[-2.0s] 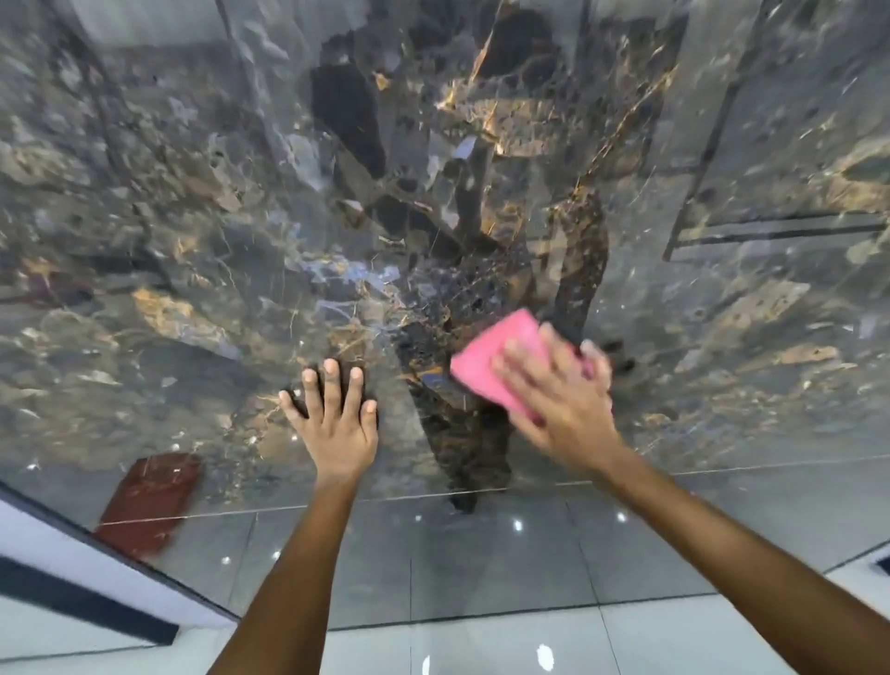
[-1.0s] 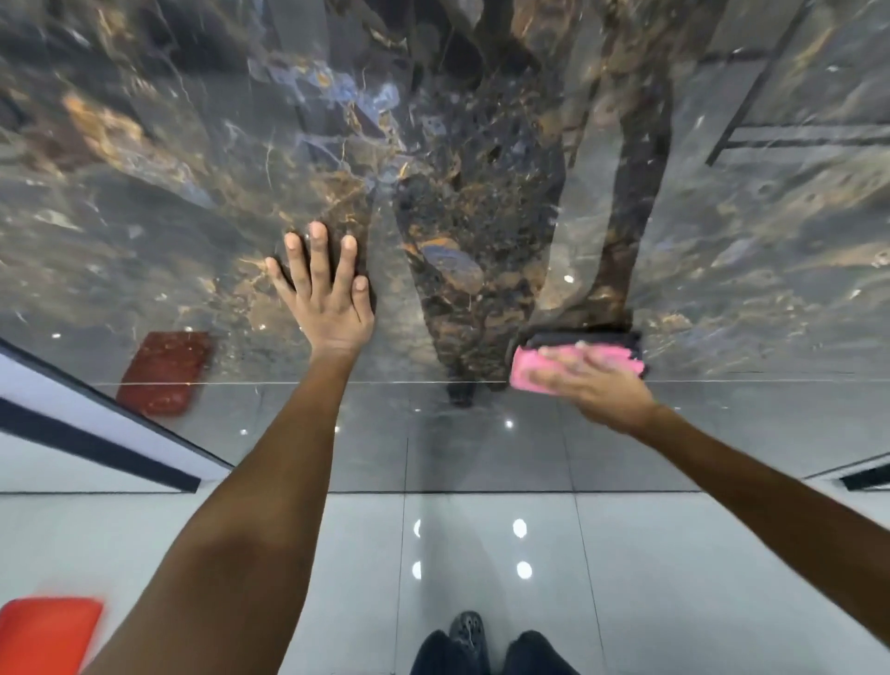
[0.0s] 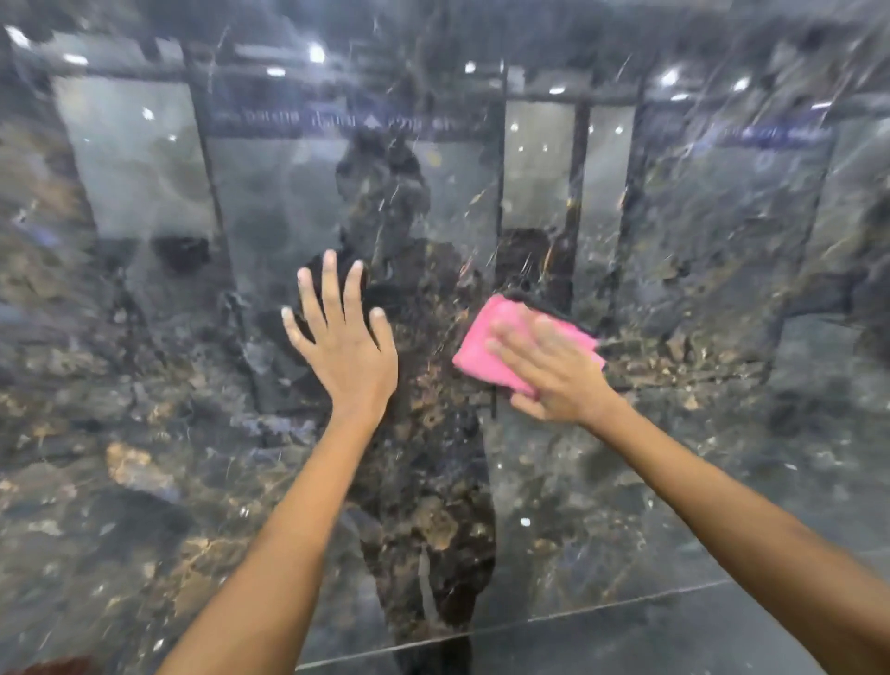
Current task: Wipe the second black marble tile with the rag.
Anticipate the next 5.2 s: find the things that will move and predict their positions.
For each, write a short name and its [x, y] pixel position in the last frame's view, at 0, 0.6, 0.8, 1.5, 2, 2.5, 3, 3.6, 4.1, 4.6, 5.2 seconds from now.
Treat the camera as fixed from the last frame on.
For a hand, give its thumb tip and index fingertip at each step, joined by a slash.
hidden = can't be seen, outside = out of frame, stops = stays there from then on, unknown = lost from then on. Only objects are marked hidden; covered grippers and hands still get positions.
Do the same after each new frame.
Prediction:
pink cleaning rag: [523, 348] [719, 141] [606, 52] [583, 374] [506, 384] [622, 289] [665, 323] [613, 319] [571, 370] [570, 481] [540, 461]
left hand: [373, 309]/[348, 263] [419, 201]/[393, 147] [416, 201]/[395, 147] [433, 305]/[407, 267] [430, 327]/[404, 290] [432, 331]/[410, 293] [434, 335]/[413, 298] [411, 451]/[389, 415] stops
right hand: [515, 378]/[491, 329] [686, 139]/[749, 71] [586, 74]/outside [583, 391]/[558, 351] [508, 417]/[469, 382] [585, 342]/[584, 290] [642, 339]/[666, 286] [584, 332]/[608, 285] [546, 396]/[543, 357] [564, 504]/[533, 489] [528, 494]/[512, 462]

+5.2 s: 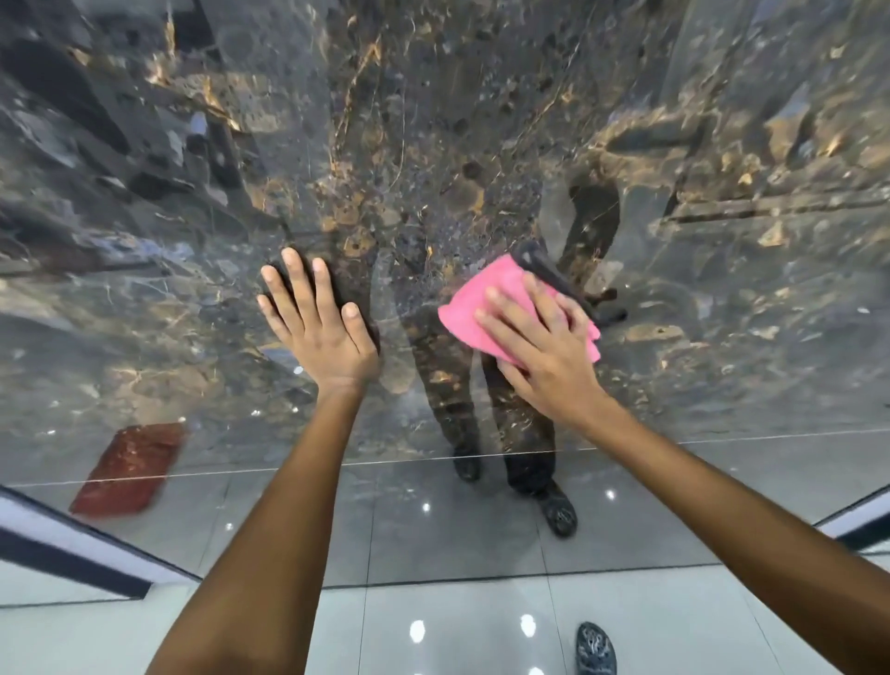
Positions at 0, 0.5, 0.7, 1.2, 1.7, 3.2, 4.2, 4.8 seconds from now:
pink cleaning rag: [517, 312] [548, 386] [607, 394] [470, 450] [504, 450] outside hidden outside
left hand: [339, 296]/[306, 248] [386, 358]/[362, 313] [403, 375]/[378, 338] [400, 375]/[382, 342] [400, 377]/[382, 345] outside outside outside
right hand: [499, 349]/[477, 313] [557, 399]/[510, 383] [610, 439]/[554, 406] [490, 459]/[444, 460] [521, 463]/[474, 465] outside unknown

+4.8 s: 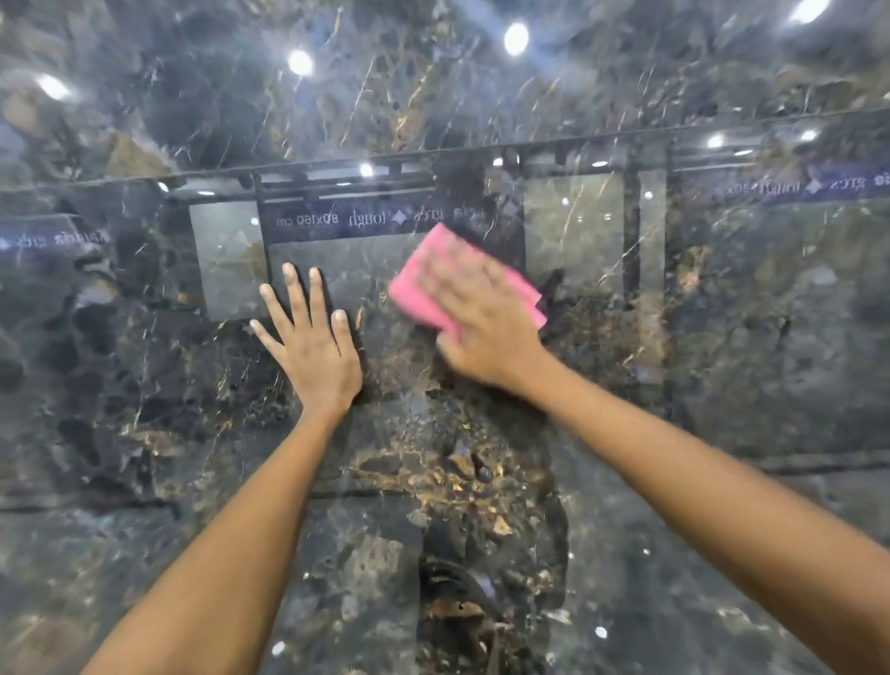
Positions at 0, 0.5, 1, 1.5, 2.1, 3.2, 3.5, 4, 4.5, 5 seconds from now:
pink cleaning rag: [463, 285] [626, 283] [533, 319] [509, 459] [512, 470] [490, 523] outside outside outside outside
left hand: [334, 308]/[308, 272] [335, 312]/[309, 274] [348, 446]/[327, 407] [345, 445]/[328, 407] [327, 525]/[310, 487] [341, 551]/[315, 512] [343, 553]/[319, 514] [342, 552]/[319, 513] [343, 633]/[332, 593] [345, 643]/[335, 604]
right hand: [448, 323]/[426, 261] [584, 313]/[609, 249] [504, 326]/[527, 265] [514, 467]/[487, 424] [503, 484]/[486, 437] [476, 553]/[458, 505] outside outside outside outside

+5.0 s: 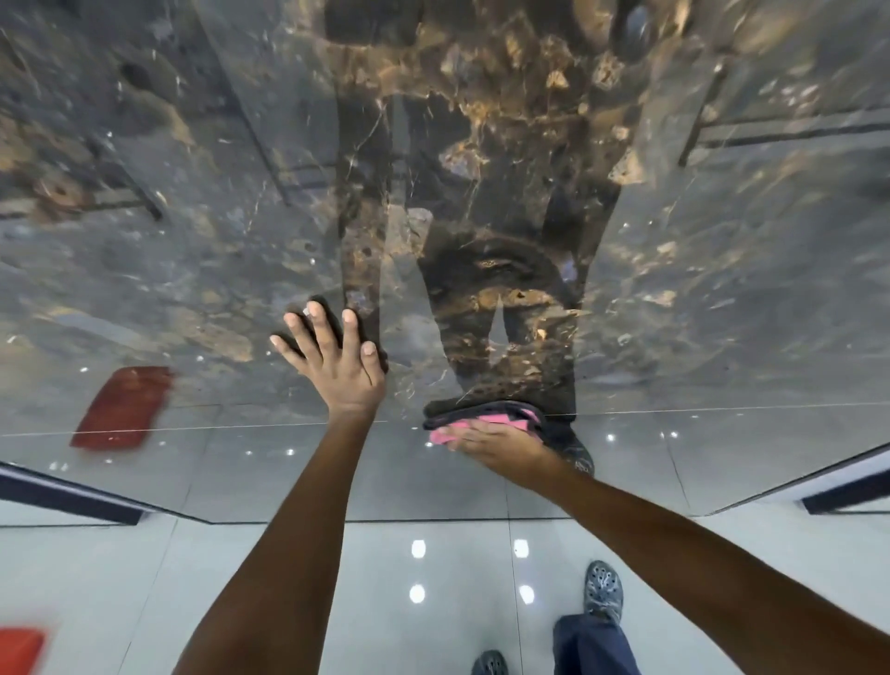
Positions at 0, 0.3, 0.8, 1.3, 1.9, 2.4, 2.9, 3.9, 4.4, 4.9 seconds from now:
pink cleaning rag: [483, 427] [548, 343] [782, 318] [705, 413] [864, 294] outside outside hidden hidden hidden
left hand: [364, 335]/[338, 297] [360, 334]/[334, 294] [483, 314]/[467, 265] [495, 316]/[475, 274] [495, 314]/[477, 271] [422, 21]/outside [437, 25]/outside unknown
right hand: [505, 443]/[458, 438] [520, 381]/[487, 342] [732, 315]/[842, 276] [735, 405]/[763, 411] [811, 284]/outside outside outside unknown

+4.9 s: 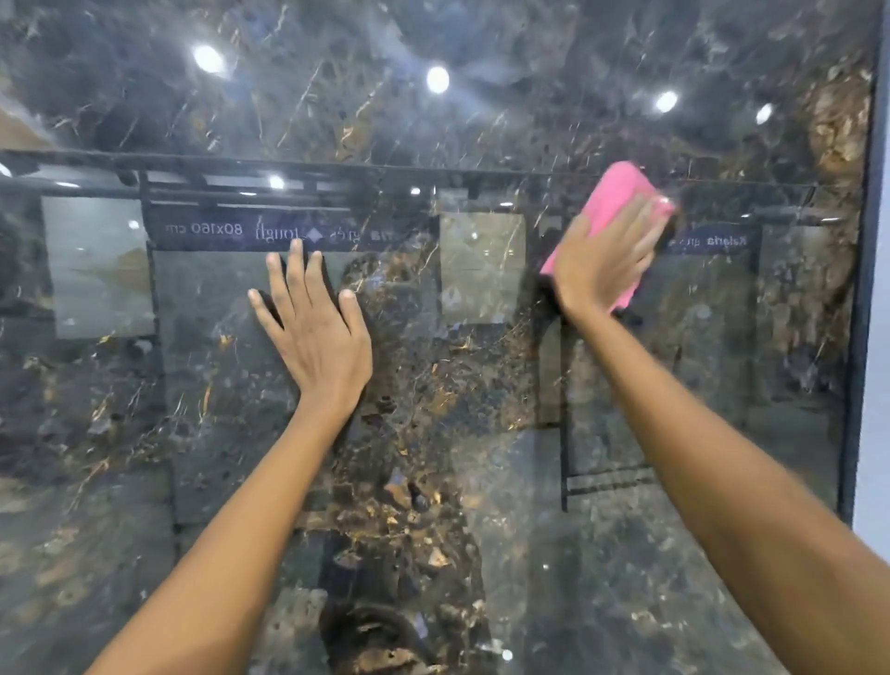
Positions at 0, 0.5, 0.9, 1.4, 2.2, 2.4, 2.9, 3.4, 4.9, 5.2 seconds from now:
pink cleaning rag: [609, 234] [736, 240] [683, 207] [652, 285] [660, 407] [607, 520] [562, 563] [613, 629] outside [603, 591]
left hand: [347, 291]/[324, 253] [480, 274]/[454, 229] [473, 277]/[452, 233] [473, 281]/[453, 235] [479, 412]/[450, 371] [478, 410]/[450, 370] [449, 485]/[425, 446] [440, 541]/[422, 498] [449, 613]/[427, 573] [451, 620]/[433, 581]
right hand: [563, 237]/[618, 203] [724, 225]/[776, 216] [670, 214]/[692, 151] [640, 293]/[652, 235] [620, 452]/[641, 389] [599, 513]/[582, 460] [565, 579]/[518, 557] [604, 631]/[572, 594] outside [604, 616]/[584, 579]

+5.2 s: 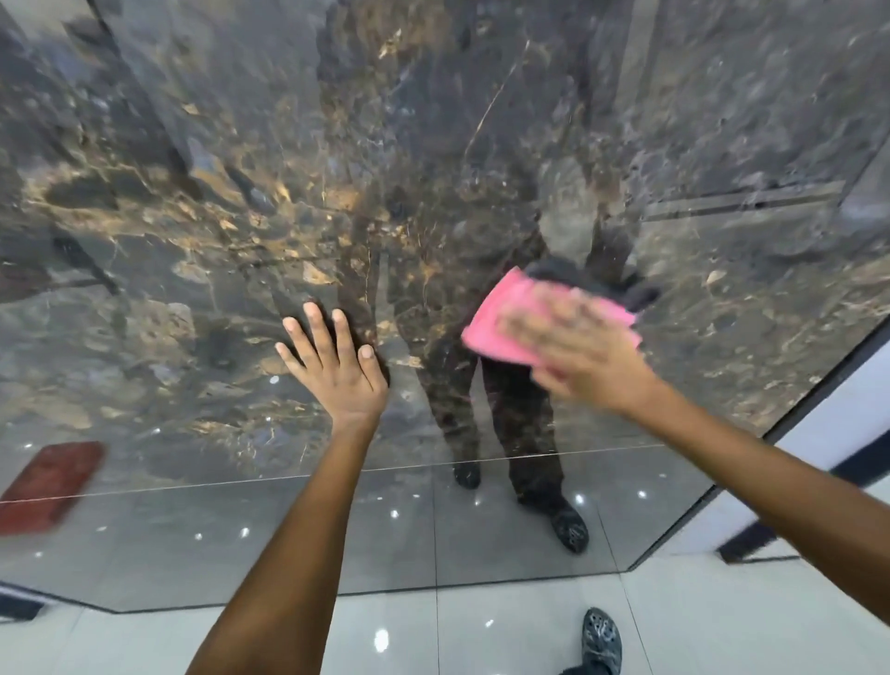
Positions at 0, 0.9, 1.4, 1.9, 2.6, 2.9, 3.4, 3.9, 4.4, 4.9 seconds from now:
pink cleaning rag: [547, 320] [529, 450] [509, 466] [621, 345] outside outside outside hidden outside outside
left hand: [353, 339]/[321, 301] [382, 343]/[346, 304] [380, 344]/[345, 305] [422, 287]/[385, 243] [487, 1]/outside outside outside outside outside outside
right hand: [544, 344]/[521, 307] [522, 451]/[485, 440] [534, 463]/[478, 468] [603, 376]/[566, 345] outside outside unknown

